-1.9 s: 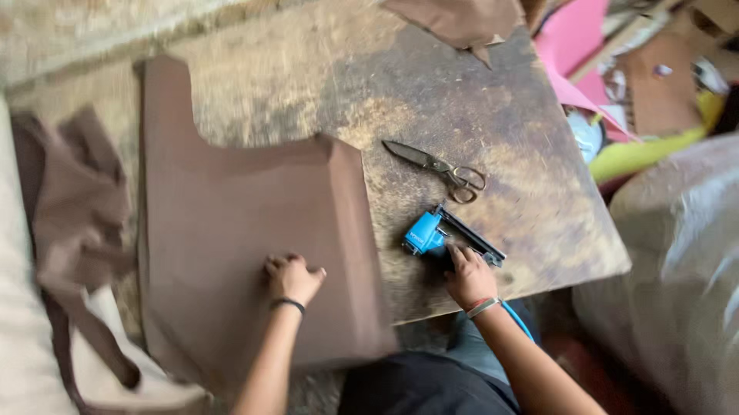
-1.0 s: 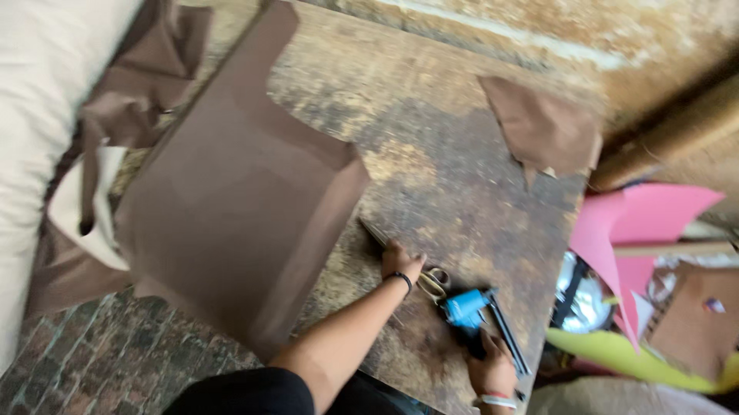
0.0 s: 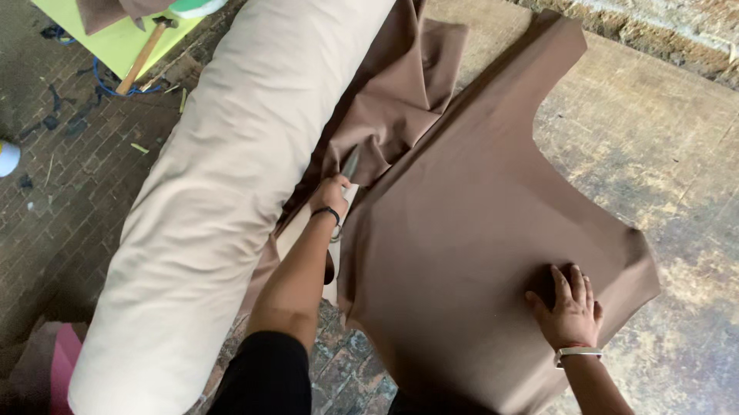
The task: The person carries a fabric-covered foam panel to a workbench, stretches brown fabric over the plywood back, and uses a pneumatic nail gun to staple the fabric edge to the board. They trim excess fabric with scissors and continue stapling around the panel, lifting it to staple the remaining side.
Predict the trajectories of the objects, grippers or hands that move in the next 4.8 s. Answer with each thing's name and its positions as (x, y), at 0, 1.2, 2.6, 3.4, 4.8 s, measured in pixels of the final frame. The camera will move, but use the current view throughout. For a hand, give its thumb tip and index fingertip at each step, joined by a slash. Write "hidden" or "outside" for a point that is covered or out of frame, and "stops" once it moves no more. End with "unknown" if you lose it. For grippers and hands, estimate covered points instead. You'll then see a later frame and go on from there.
plywood panel covered in brown fabric: (491, 236) (474, 264) (522, 298) (575, 313) (597, 329)
brass-handled scissors: (342, 194) (310, 203) stops
left hand: (340, 197)/(348, 181) (360, 303)/(349, 331) (408, 199)/(406, 168) (576, 399)/(592, 390) outside
right hand: (528, 292)/(556, 263) (602, 261)/(605, 275) outside outside outside

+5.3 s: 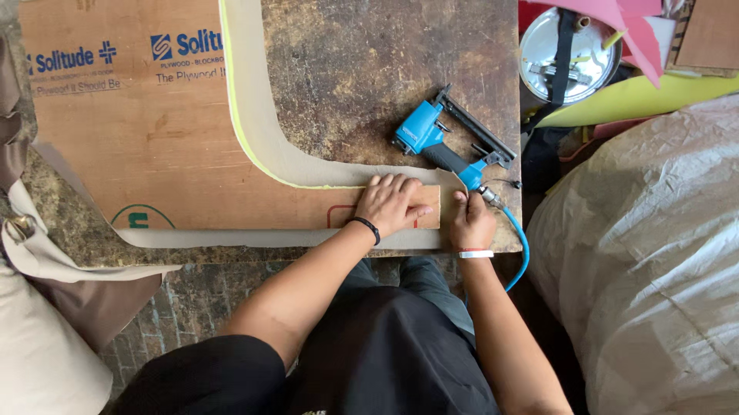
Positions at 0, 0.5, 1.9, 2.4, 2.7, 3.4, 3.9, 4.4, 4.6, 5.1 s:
blue pneumatic staple gun: (448, 138) (448, 138) (474, 200) (460, 196) (461, 194) (460, 196) (474, 218) (457, 207) (460, 194) (274, 170)
left hand: (429, 209)/(415, 186) (414, 201)/(413, 182) (427, 174)/(423, 174) (414, 176)/(411, 173) (446, 214)/(442, 236) (443, 208)/(442, 225) (438, 215)/(436, 229) (438, 215)/(437, 227) (389, 215)/(396, 217) (137, 177)/(108, 178)
right hand: (457, 188)/(463, 199) (419, 193)/(430, 201) (470, 217)/(491, 210) (457, 211)/(480, 204) (458, 210)/(482, 201) (461, 210)/(477, 201) (478, 235)/(500, 228) (465, 225)/(480, 213) (458, 212)/(478, 208) (287, 187)/(306, 178)

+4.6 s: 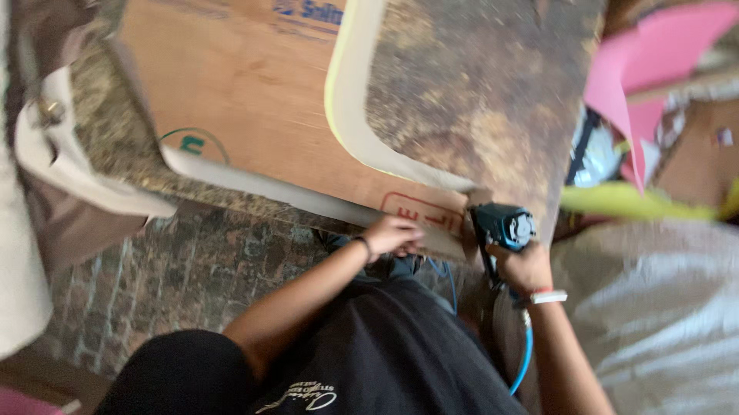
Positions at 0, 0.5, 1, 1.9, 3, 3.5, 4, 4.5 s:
plywood panel covered in brown fabric: (271, 90) (267, 74) (293, 90) (300, 89) (296, 85) (282, 76) (272, 63) (298, 92)
blue pneumatic staple gun: (502, 231) (366, 157) (327, 138) (251, 36) (257, 47) (225, 17) (298, 42) (376, 51)
left hand: (420, 232)/(423, 236) (198, 115)/(166, 106) (223, 122)/(221, 122) (186, 15)/(173, 10) (217, 38)/(218, 33) (226, 51)/(222, 41) (212, 47)/(208, 24) (306, 20)/(308, 7)
right hand: (491, 247)/(506, 249) (353, 174)/(369, 172) (313, 153)/(329, 157) (242, 48)/(264, 51) (247, 63)/(269, 65) (216, 30)/(242, 37) (280, 54)/(309, 66) (356, 58)/(384, 81)

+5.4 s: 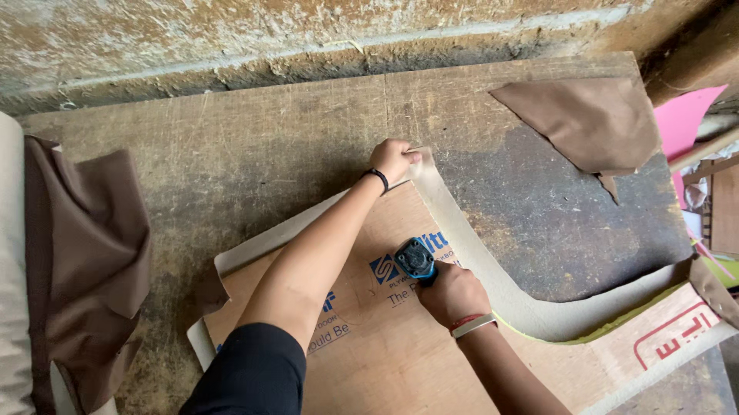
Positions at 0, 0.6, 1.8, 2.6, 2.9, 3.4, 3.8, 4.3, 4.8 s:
plywood panel covered in brown fabric: (387, 340) (385, 340) (387, 339) (399, 302) (402, 355) (386, 391) (383, 382) (380, 388) (381, 379)
blue pneumatic staple gun: (417, 263) (423, 256) (444, 287) (432, 314) (444, 359) outside stops
left hand: (423, 155)/(414, 157) (415, 216)/(414, 215) (363, 257)/(368, 251) outside outside outside outside outside (270, 363)/(293, 341)
right hand: (421, 280)/(429, 279) (428, 273)/(444, 271) (445, 293)/(462, 284) (470, 297)/(497, 290) (482, 353)/(509, 344) outside/(294, 401) outside/(283, 406) outside/(268, 394) (271, 398)/(277, 405)

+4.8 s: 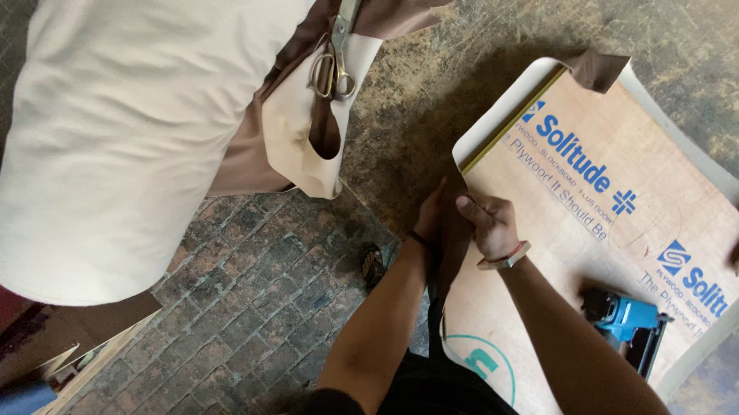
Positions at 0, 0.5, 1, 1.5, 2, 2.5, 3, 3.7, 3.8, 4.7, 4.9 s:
plywood panel covered in brown fabric: (583, 277) (580, 278) (587, 287) (590, 289) (590, 289) (582, 264) (582, 270) (592, 276) (599, 271) stops
blue pneumatic staple gun: (626, 326) (626, 326) (626, 326) (586, 295) (528, 248) (616, 305) (622, 336) (622, 336) (622, 336) (610, 278) (610, 286)
left hand: (446, 173)/(477, 176) (432, 207)/(428, 185) (465, 221)/(463, 199) (488, 223)/(475, 191) (498, 223)/(477, 181) (461, 312)/(438, 280) (437, 281)/(432, 283) (456, 251)/(481, 245) (462, 250)/(483, 246) (483, 298)/(464, 259) (492, 301)/(467, 258)
right hand: (462, 198)/(456, 207) (448, 206)/(452, 223) (535, 254)/(550, 245) (555, 297)/(577, 293) (516, 250)/(530, 253) (577, 286)/(608, 250) (459, 298)/(462, 293) (467, 299)/(478, 317) (473, 303)/(479, 318) (591, 302)/(620, 266) (589, 297)/(612, 276)

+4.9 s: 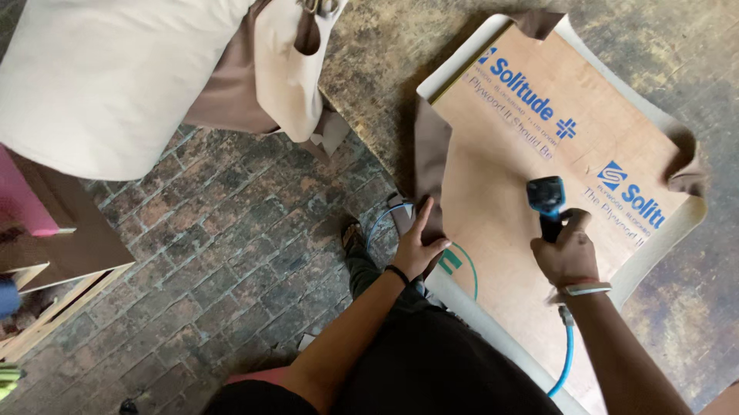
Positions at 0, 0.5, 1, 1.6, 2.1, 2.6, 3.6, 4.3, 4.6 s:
plywood panel covered in brown fabric: (543, 210) (543, 210) (514, 230) (512, 227) (507, 226) (507, 217) (520, 247) stops
blue pneumatic staple gun: (548, 207) (477, 244) (553, 221) (559, 232) (559, 232) (559, 232) (474, 184) (462, 216) (461, 249)
left hand: (449, 240)/(430, 197) (459, 247)/(434, 195) (413, 270)/(384, 233) (372, 221)/(400, 220) (397, 206)/(416, 201) (400, 202)/(400, 186) (446, 201)/(426, 162) (440, 250)/(425, 174) (411, 279)/(419, 201)
right hand: (538, 240)/(559, 223) (485, 270)/(497, 267) (532, 245)/(572, 213) (492, 239)/(515, 212) (399, 195)/(414, 202) (423, 179)/(430, 197) (468, 204)/(488, 208) (458, 236)/(478, 231) (457, 270)/(476, 269)

